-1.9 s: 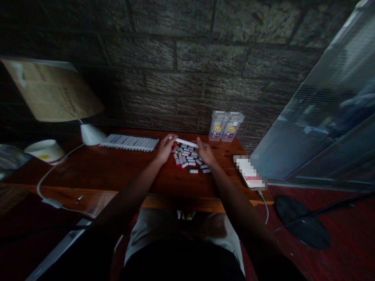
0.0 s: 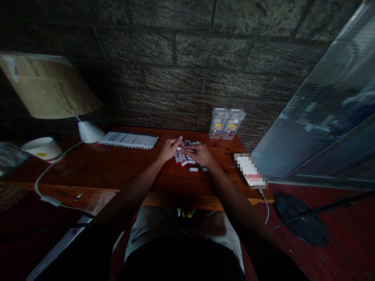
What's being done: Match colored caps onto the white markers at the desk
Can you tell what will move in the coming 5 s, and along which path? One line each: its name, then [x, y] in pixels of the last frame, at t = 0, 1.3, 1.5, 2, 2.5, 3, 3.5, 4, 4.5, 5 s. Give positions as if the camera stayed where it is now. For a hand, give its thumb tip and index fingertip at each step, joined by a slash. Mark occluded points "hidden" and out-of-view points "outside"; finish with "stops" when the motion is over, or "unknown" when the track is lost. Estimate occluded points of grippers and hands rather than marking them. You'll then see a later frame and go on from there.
white marker: [185, 149] [185, 139] [187, 138] [216, 141] [219, 140] stops
white marker: [155, 143] [155, 143] [155, 143] [155, 143] [155, 143] [155, 143] [157, 139] [165, 138] [179, 141] [179, 145]
left hand: [183, 138]/[183, 147] [181, 139]/[179, 137] [183, 141]/[181, 139] [183, 139]/[182, 143] [182, 139]/[181, 145] [177, 140]/[177, 142] [158, 142]/[158, 142] [166, 138]/[166, 138] [178, 138]/[180, 138] [183, 142]/[182, 140]
right hand: [182, 150]/[186, 157] [196, 139]/[199, 136] [196, 139]/[199, 135] [225, 135]/[226, 139] [222, 141]/[225, 138] [216, 140]/[214, 138] [206, 140]/[204, 137] [192, 147]/[192, 145] [191, 144]/[191, 144] [194, 142]/[195, 139]

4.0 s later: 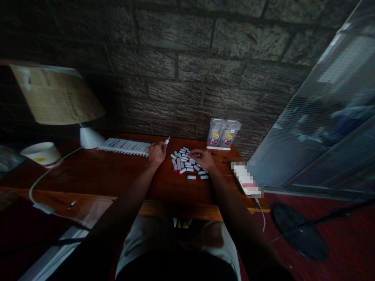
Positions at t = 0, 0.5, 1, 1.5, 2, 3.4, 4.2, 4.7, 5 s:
white marker: [165, 145] [178, 149] [178, 152] [180, 154] [181, 155] [176, 150] [183, 150] [188, 146] [190, 146]
left hand: [166, 145]/[166, 145] [178, 146]/[179, 146] [182, 150]/[181, 148] unknown
right hand: [190, 155]/[190, 153] [190, 152]/[189, 152] [192, 150]/[193, 147] [191, 152]/[191, 146] [196, 144]/[196, 150] [196, 156]/[195, 156] [181, 163]/[183, 156] [186, 157]/[185, 153] [186, 157]/[185, 154]

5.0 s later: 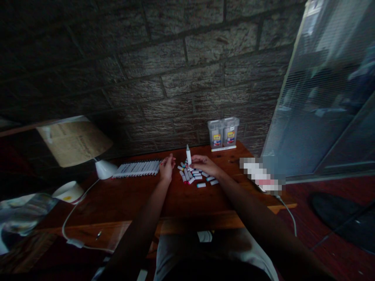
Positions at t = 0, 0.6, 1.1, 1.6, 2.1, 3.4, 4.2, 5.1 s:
white marker: [189, 156] [190, 160] [189, 162] [175, 158] stops
left hand: [173, 153]/[174, 160] [183, 158]/[185, 165] [189, 163]/[188, 165] [175, 156]/[175, 159] stops
right hand: [190, 167]/[189, 164] [192, 161]/[190, 157] [190, 162]/[183, 158] [207, 156]/[205, 157] [202, 160]/[200, 160] [200, 158]/[199, 160] [199, 160]/[199, 156] [201, 163]/[199, 163]

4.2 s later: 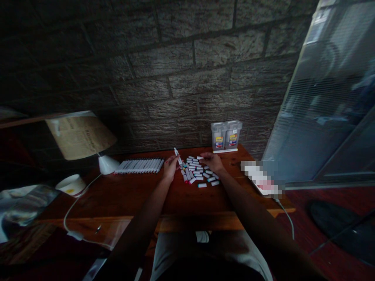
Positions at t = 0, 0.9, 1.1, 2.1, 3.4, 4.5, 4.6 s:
white marker cap with purple end: hidden hidden hidden [189, 170] [192, 160] stops
right hand: [200, 161]/[200, 156] [203, 164]/[200, 163] [203, 164]/[201, 163] [191, 175]/[189, 174] [191, 163]/[191, 162] stops

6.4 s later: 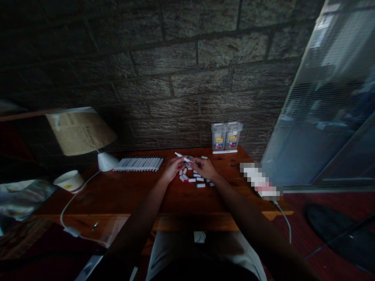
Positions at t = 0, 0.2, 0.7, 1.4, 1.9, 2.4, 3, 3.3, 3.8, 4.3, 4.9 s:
white marker: [184, 158] [184, 158] [191, 152] [193, 153] [195, 153] [198, 153] [197, 155] [195, 156] [196, 157] [194, 157] [185, 159]
white marker cap with purple end: [193, 162] [193, 162] [198, 158] [200, 159] [202, 159] [203, 159] hidden hidden hidden hidden [193, 164]
left hand: [184, 158]/[186, 156] [185, 157]/[186, 157] [180, 153]/[181, 157] [179, 154]/[179, 158] [179, 154]/[179, 158] [179, 154]/[179, 158] [179, 154]/[179, 158] [179, 154]/[179, 158] [179, 154]/[179, 158] [179, 154]/[179, 158] [183, 156]/[184, 158]
right hand: [190, 163]/[188, 163] [190, 163]/[188, 164] [194, 159]/[192, 155] [197, 155]/[195, 160] [195, 156]/[194, 158] [198, 155]/[195, 155] [196, 154]/[196, 160] [194, 156]/[195, 162] [194, 156]/[195, 163] [194, 157]/[195, 164] [188, 165]/[189, 160]

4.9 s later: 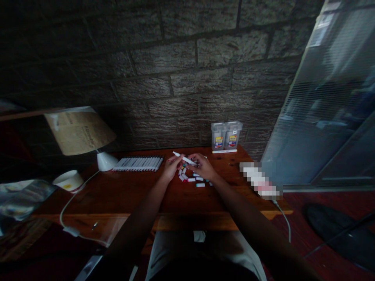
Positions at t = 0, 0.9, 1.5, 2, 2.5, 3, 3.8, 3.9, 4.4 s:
white marker: [185, 158] [177, 155] [176, 155] [177, 155] [177, 154] [174, 160] [182, 160] [182, 161] [184, 163]
white marker cap with purple end: [193, 163] [186, 156] [185, 157] [185, 157] [185, 156] [175, 170] [177, 171] stops
white marker cap with colored end: hidden hidden hidden hidden [185, 169] [191, 158] [191, 158] [191, 158] [198, 152]
left hand: [183, 155]/[183, 158] [175, 150]/[173, 157] [174, 150]/[172, 157] [175, 150]/[173, 157] [172, 150]/[175, 153] [176, 151]/[179, 151] [184, 157]/[187, 156] [184, 157]/[188, 157] [187, 160]/[189, 158]
right hand: [188, 165]/[188, 160] [187, 178]/[183, 176] [190, 173]/[186, 170] [186, 175]/[185, 175] [186, 173]/[184, 172] [192, 159]/[190, 156] [192, 161]/[192, 156] [192, 161]/[192, 157] [198, 153]/[202, 151]

